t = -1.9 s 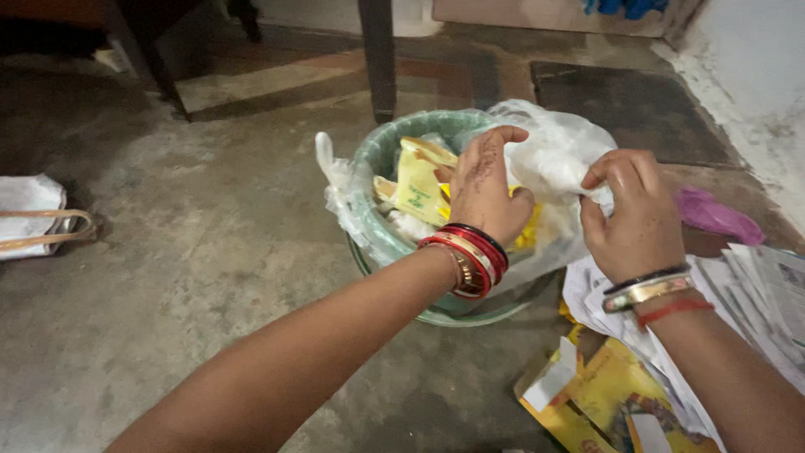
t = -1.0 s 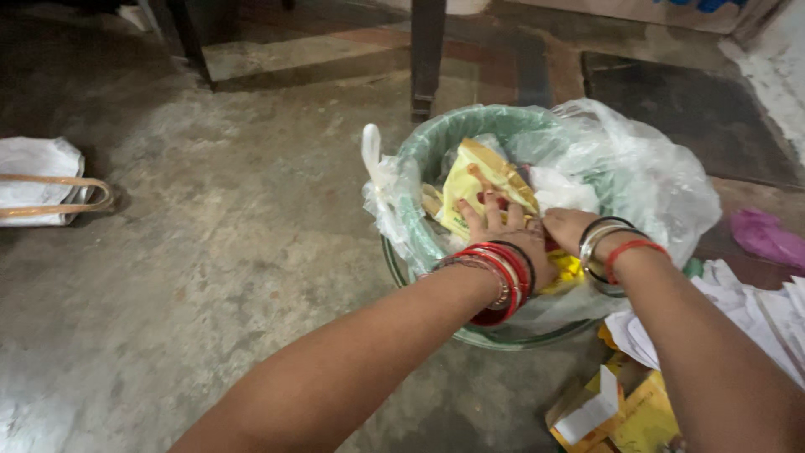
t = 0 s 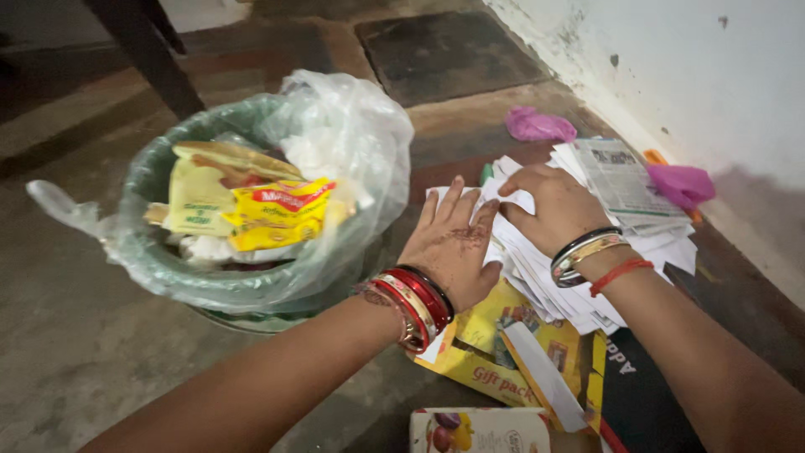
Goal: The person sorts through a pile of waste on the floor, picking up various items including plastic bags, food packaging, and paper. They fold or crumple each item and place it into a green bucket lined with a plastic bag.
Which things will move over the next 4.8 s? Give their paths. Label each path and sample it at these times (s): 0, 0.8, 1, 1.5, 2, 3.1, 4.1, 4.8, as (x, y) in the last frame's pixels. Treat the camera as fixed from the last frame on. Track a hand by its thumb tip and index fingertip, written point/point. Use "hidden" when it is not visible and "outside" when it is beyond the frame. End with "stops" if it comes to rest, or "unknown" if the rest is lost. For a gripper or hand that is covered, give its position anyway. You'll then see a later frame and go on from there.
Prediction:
light pink plastic bag: (540, 126) (540, 126) (540, 126) (540, 126) (546, 141) (540, 207) (559, 251) (624, 295)
dark pink plastic bag: (682, 185) (682, 185) (682, 185) hidden hidden (648, 182) (628, 186) (628, 186)
left hand: (495, 269)/(486, 200) (520, 280)/(490, 221) (519, 284)/(487, 226) (511, 288)/(486, 229) (507, 291)/(484, 230) (507, 289)/(483, 230) (501, 260)/(486, 235) (616, 271)/(621, 253)
right hand: (509, 211)/(508, 194) (540, 256)/(543, 230) (539, 234)/(544, 210) (527, 172)/(533, 152) (534, 167)/(539, 157) (608, 211)/(622, 213) (606, 283)/(587, 242) (698, 285)/(679, 241)

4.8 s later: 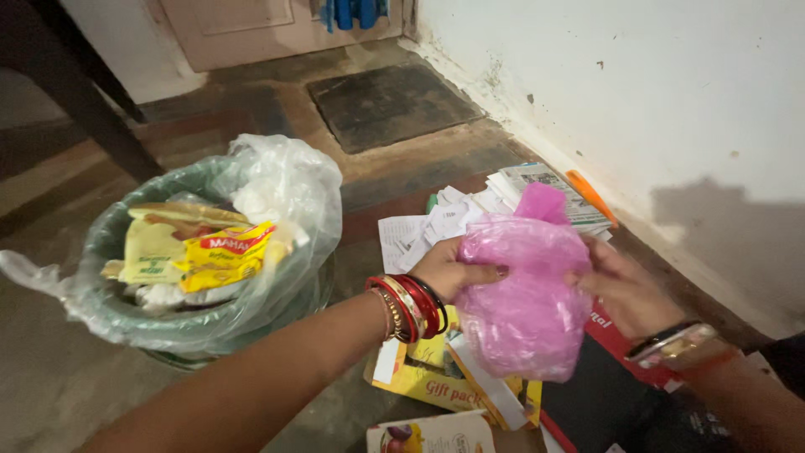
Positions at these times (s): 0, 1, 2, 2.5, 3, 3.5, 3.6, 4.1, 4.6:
light pink plastic bag: (523, 296) (487, 278) (497, 341) (464, 343) (486, 331) (490, 323) (497, 322) (480, 325) (484, 299)
left hand: (504, 274)/(510, 259) (391, 223)/(389, 220) (462, 286)/(445, 207) (466, 294)/(487, 276) (468, 325)/(484, 288) (455, 310)/(476, 256) (465, 305)/(461, 256) (461, 296)/(477, 279) (459, 271)/(437, 217)
right hand: (571, 277)/(557, 243) (563, 256)/(560, 260) (543, 222)/(524, 188) (502, 288)/(493, 214) (533, 251)/(526, 232) (518, 256)/(528, 243) (498, 281)/(497, 259) (493, 284)/(501, 209) (504, 257)/(512, 235)

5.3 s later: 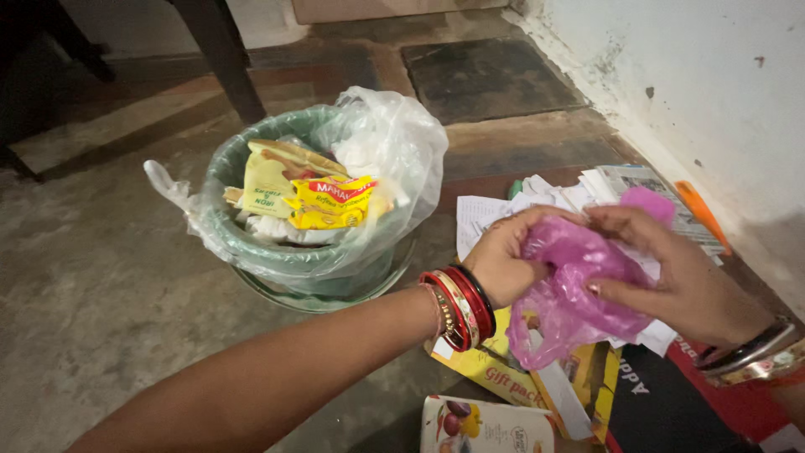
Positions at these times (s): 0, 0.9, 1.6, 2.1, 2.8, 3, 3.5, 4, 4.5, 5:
light pink plastic bag: (576, 284) (510, 228) (322, 149) (332, 164) (328, 146) (336, 151) stops
left hand: (549, 271)/(581, 222) (484, 228)/(491, 169) (302, 158)/(304, 137) (325, 198)/(327, 175) (331, 185)/(330, 161) (361, 169)/(359, 138) (526, 271)/(537, 226) (522, 318)/(542, 287) (513, 337)/(523, 326) (508, 347)/(531, 322)
right hand: (598, 285)/(592, 222) (520, 275)/(519, 232) (343, 168)/(337, 157) (333, 210)/(342, 179) (344, 202)/(350, 180) (370, 183)/(373, 153) (559, 219)/(562, 203) (608, 266)/(613, 244) (647, 274)/(646, 260) (654, 264)/(652, 249)

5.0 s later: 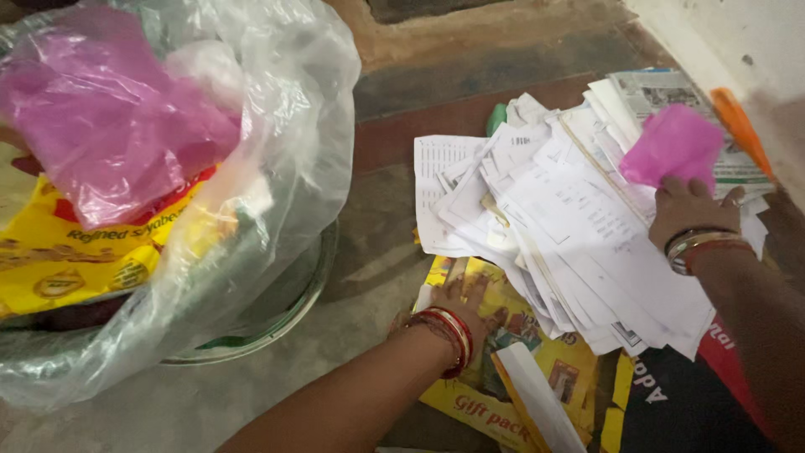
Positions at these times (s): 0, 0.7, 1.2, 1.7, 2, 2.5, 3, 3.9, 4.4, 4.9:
dark pink plastic bag: (674, 148) hidden hidden hidden hidden outside outside (143, 246) (113, 221) (138, 204)
left hand: (472, 350)/(503, 310) (569, 345)/(513, 204) (602, 321)/(593, 244) (518, 336)/(531, 234) (474, 308)/(486, 307) (406, 283)/(420, 180) (59, 166)/(43, 146) (104, 284)/(114, 273) (16, 268)/outside (316, 382)/(304, 339)
right hand: (666, 217)/(664, 194) (679, 267)/(682, 220) (749, 341)/(758, 222) (675, 287)/(672, 225) (753, 274)/(651, 269) (545, 300)/(570, 211) (206, 294)/(105, 286) (50, 395)/(176, 324) (13, 409)/(48, 304) (411, 330)/(408, 278)

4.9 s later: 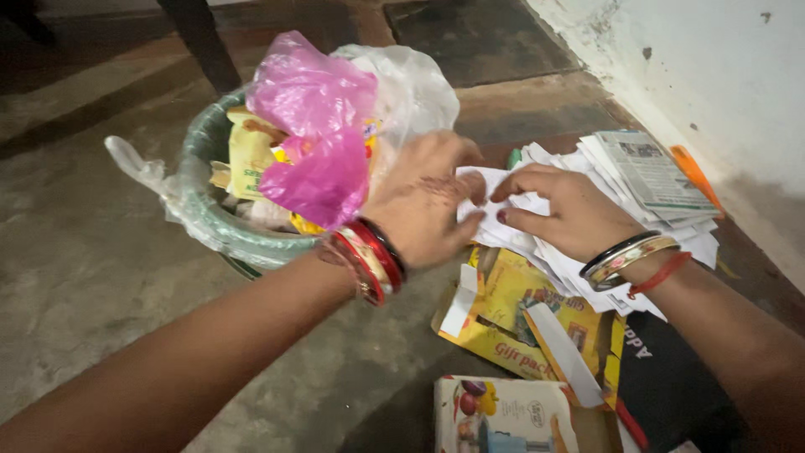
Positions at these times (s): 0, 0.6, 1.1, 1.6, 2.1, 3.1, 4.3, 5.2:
white cardboard chopper box: (506, 416) (506, 416) (520, 412) (508, 385) (487, 356) (429, 363) (525, 307) (513, 305)
left hand: (476, 221)/(475, 199) (485, 337)/(485, 305) (473, 384)/(461, 345) (477, 375)/(477, 293) (507, 369)/(492, 271) (434, 298)/(472, 286) (497, 305)/(493, 285) (493, 290)/(486, 281)
right hand: (505, 220)/(501, 199) (537, 351)/(531, 322) (552, 392)/(546, 361) (529, 321)/(513, 310) (527, 287)/(516, 278) (584, 255)/(577, 251) (525, 285)/(547, 246) (509, 279)/(535, 234)

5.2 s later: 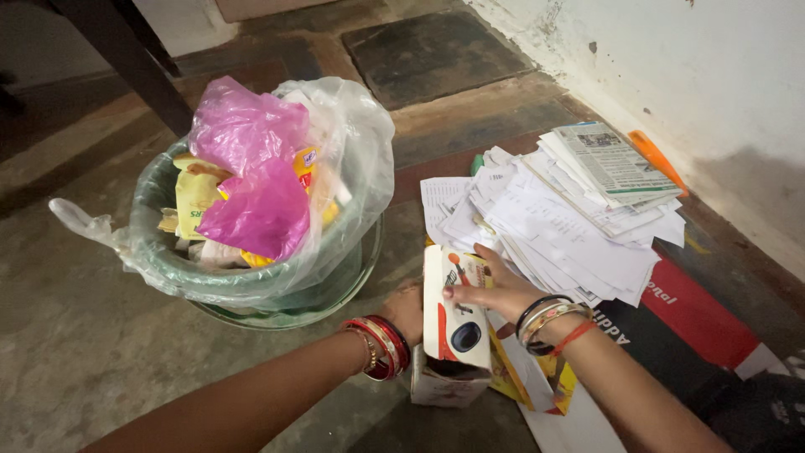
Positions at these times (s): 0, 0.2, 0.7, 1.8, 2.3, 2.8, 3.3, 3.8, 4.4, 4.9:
white cardboard chopper box: (453, 325) (455, 328) (464, 332) (465, 336) (477, 330) outside outside outside outside outside
black printed tote bag: (770, 415) (770, 415) (770, 415) (770, 415) (770, 415) (770, 415) (770, 415) outside outside outside
left hand: (447, 310)/(443, 301) (444, 313)/(443, 311) (445, 318)/(441, 299) (455, 320)/(449, 263) (470, 305)/(450, 263) (560, 319)/(556, 292) outside/(760, 428) outside outside outside
right hand: (450, 298)/(482, 249) (441, 305)/(472, 251) (449, 303)/(473, 254) (465, 320)/(484, 255) (495, 293)/(505, 247) outside outside outside outside outside

